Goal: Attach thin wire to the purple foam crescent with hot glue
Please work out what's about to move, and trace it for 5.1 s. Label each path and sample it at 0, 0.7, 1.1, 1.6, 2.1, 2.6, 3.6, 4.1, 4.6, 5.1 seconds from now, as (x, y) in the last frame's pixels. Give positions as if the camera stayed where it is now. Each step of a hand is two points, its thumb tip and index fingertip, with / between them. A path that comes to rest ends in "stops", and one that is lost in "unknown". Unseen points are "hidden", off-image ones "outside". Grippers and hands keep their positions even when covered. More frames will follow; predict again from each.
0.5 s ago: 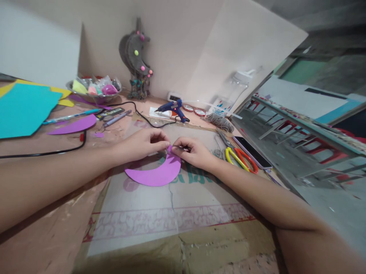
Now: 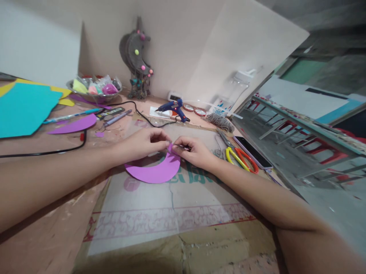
right hand: (172, 149)/(173, 152) (172, 150)/(173, 153) (171, 151)/(172, 153) (172, 151)/(172, 153) (172, 151)/(171, 152) (173, 151)/(172, 152) (173, 148)/(174, 149) (172, 150)/(172, 149) (176, 145)/(173, 142) (177, 143)/(170, 138)

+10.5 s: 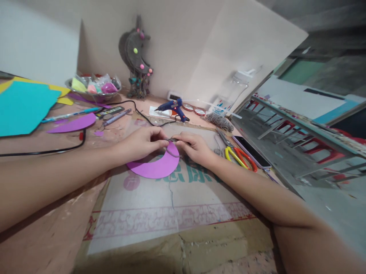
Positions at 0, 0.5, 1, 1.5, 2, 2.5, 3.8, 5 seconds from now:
blue hot glue gun: (174, 105) (174, 105) (174, 105) (174, 105) (174, 105) (174, 105) (174, 105) (184, 98)
left hand: (169, 143)/(165, 145) (168, 143)/(166, 145) (169, 143)/(166, 145) (168, 141)/(171, 138) (168, 142)/(168, 144) (169, 139)/(166, 145) (171, 144)/(168, 150) (171, 144)/(165, 151)
right hand: (176, 142)/(169, 140) (176, 143)/(169, 139) (178, 140)/(171, 136) (175, 145)/(174, 149) (175, 145)/(174, 149) (174, 146)/(174, 150) (193, 126)/(190, 119) (181, 110)/(176, 111)

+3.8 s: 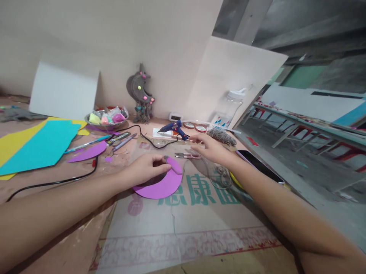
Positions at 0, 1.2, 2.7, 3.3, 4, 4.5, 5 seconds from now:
blue hot glue gun: (173, 128) (181, 122) (193, 164) stops
right hand: (192, 146)/(188, 139) (180, 132)/(175, 133) (185, 171)/(191, 169) stops

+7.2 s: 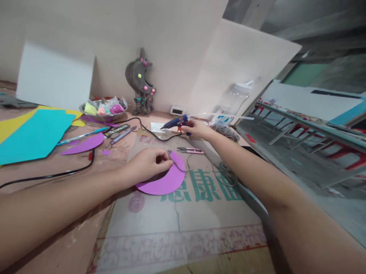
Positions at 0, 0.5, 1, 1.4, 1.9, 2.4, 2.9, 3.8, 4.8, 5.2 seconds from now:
purple foam crescent: (166, 184) (164, 184) (165, 187) (165, 188) (164, 188) (166, 188) (166, 189) (165, 190) (164, 194) (164, 196)
thin gray wire: (178, 167) (178, 165) (179, 157) (178, 170) (177, 169) (178, 158) (178, 169) (177, 160) (176, 161) (174, 163)
left hand: (173, 163)/(166, 169) (172, 161)/(167, 167) (173, 166)/(169, 170) (174, 167)/(169, 172) (173, 166)/(168, 171) (173, 167)/(169, 172) (173, 168)/(170, 173) (172, 170)/(170, 174) (172, 158)/(170, 165) (173, 161)/(170, 166)
right hand: (182, 128)/(183, 128) (183, 169)/(177, 149) (188, 153)/(188, 153) (177, 170)/(175, 147) (181, 173)/(174, 154) (185, 157)/(184, 158) (191, 148)/(182, 141) (182, 158)/(182, 159) (179, 165)/(180, 167) (178, 165)/(178, 163)

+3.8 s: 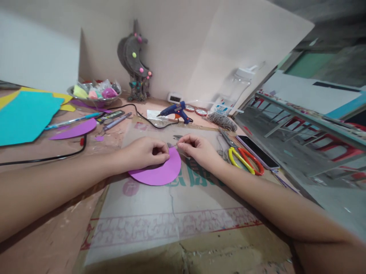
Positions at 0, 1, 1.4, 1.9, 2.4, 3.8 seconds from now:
purple foam crescent: (160, 175) (160, 179) (159, 180) (160, 184) (161, 185) (160, 182)
left hand: (168, 156)/(165, 160) (168, 144)/(166, 151) (169, 147)/(166, 152) (171, 150)/(167, 155) (170, 150)/(168, 155) (170, 146)/(167, 153)
right hand: (178, 145)/(179, 146) (175, 151)/(176, 153) (174, 151)/(175, 149) (178, 145)/(178, 146) (179, 144)/(179, 147) (186, 141)/(184, 130)

